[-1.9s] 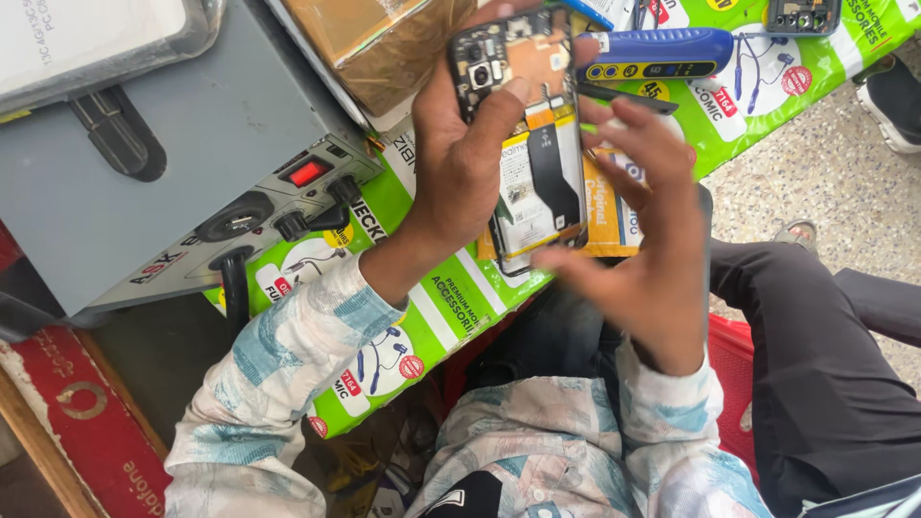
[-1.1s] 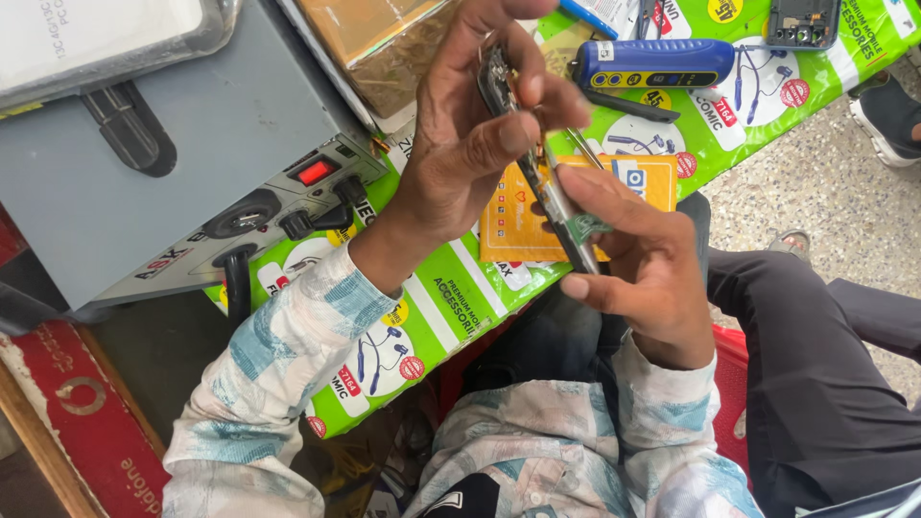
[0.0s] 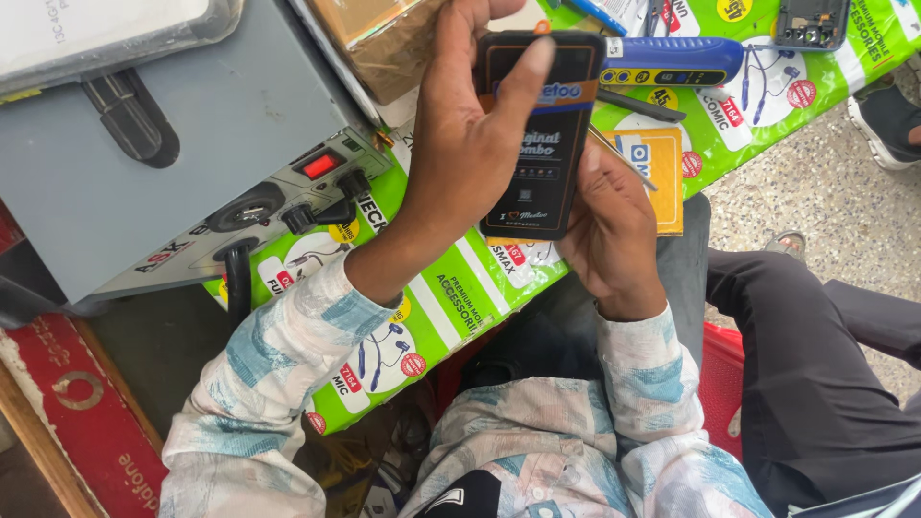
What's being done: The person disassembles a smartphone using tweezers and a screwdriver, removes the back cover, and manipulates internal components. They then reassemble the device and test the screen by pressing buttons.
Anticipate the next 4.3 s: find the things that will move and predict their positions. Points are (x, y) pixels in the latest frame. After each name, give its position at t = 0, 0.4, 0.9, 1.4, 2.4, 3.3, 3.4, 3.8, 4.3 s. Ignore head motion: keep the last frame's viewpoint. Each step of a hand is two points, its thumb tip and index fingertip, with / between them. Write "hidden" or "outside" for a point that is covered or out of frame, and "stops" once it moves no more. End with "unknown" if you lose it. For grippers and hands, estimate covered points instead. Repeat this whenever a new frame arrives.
black smartphone with printed screen film: (535, 137) (560, 125) (565, 127) (573, 126) (559, 131) stops
left hand: (557, 58)/(524, 19) (546, 59)/(539, 18) (553, 71)/(545, 34) (564, 77)/(551, 31) (552, 60)/(546, 37) (533, 34)/(544, 38) (519, 34)/(540, 42) (504, 36)/outside (528, 27)/(519, 32)
right hand: (596, 154)/(545, 131) (622, 141)/(570, 114) (622, 140)/(572, 121) (627, 140)/(583, 114) (621, 142)/(577, 120) (616, 144)/(577, 117) stops

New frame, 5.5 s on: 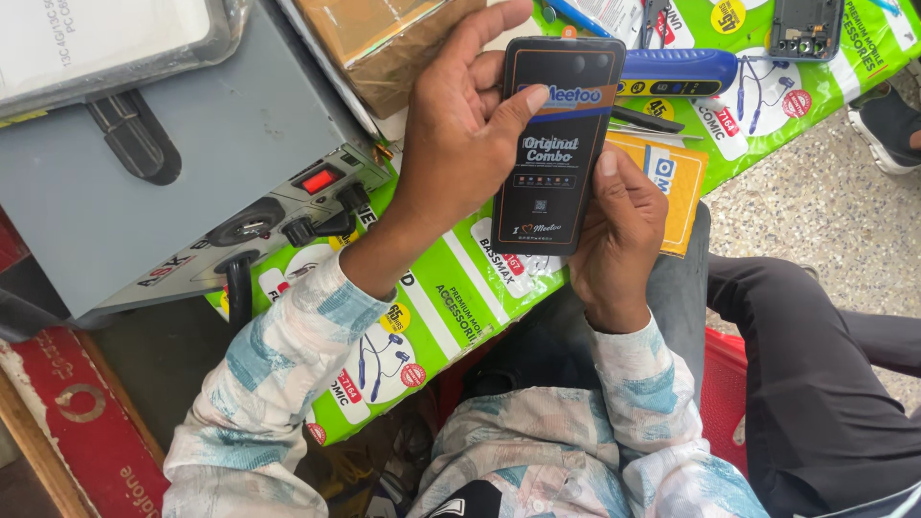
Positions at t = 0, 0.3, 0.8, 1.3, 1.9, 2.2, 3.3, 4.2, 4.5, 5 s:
left hand: (545, 95)/(529, 9) (546, 85)/(549, 27) (545, 87)/(553, 40) (547, 85)/(552, 38) (547, 86)/(550, 38) (546, 85)/(547, 35) (553, 88)/(554, 33) stops

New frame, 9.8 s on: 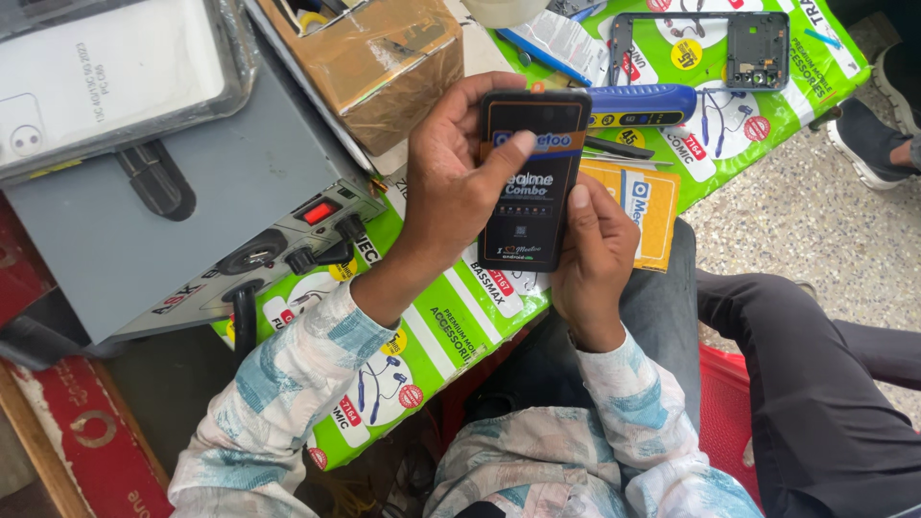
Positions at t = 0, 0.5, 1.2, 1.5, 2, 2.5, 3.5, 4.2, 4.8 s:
black smartphone with printed screen film: (528, 183) (520, 208) (509, 222) (514, 226) (501, 213) (502, 201) (490, 194) (494, 183) (519, 174)
left hand: (531, 136)/(519, 83) (546, 242)/(542, 82) (523, 274)/(544, 101) (528, 278)/(541, 120) (530, 170)/(482, 100) (548, 147)/(487, 115) (518, 154)/(469, 119) (523, 134)/(469, 106) (520, 137)/(492, 88)
right hand: (581, 193)/(552, 169) (545, 269)/(553, 235) (522, 294)/(541, 258) (522, 300)/(553, 261) (539, 260)/(526, 225) (560, 222)/(521, 201) (514, 233)/(530, 192) (522, 220)/(527, 200) (547, 200)/(539, 192)

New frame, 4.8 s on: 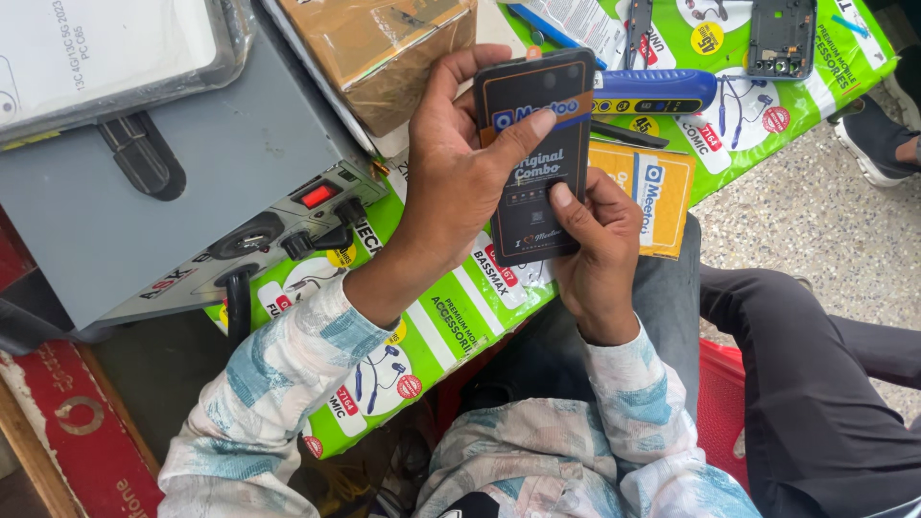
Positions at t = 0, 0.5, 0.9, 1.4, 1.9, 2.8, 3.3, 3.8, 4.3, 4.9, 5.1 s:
left hand: (542, 118)/(512, 61) (555, 123)/(528, 80) (560, 126)/(526, 84) (557, 120)/(529, 99) (498, 108)/(517, 111) (507, 97)/(524, 98) (489, 85)/(535, 79) (494, 80)/(535, 80) (494, 79)/(537, 73) (496, 77)/(542, 67) (496, 78)/(541, 65)

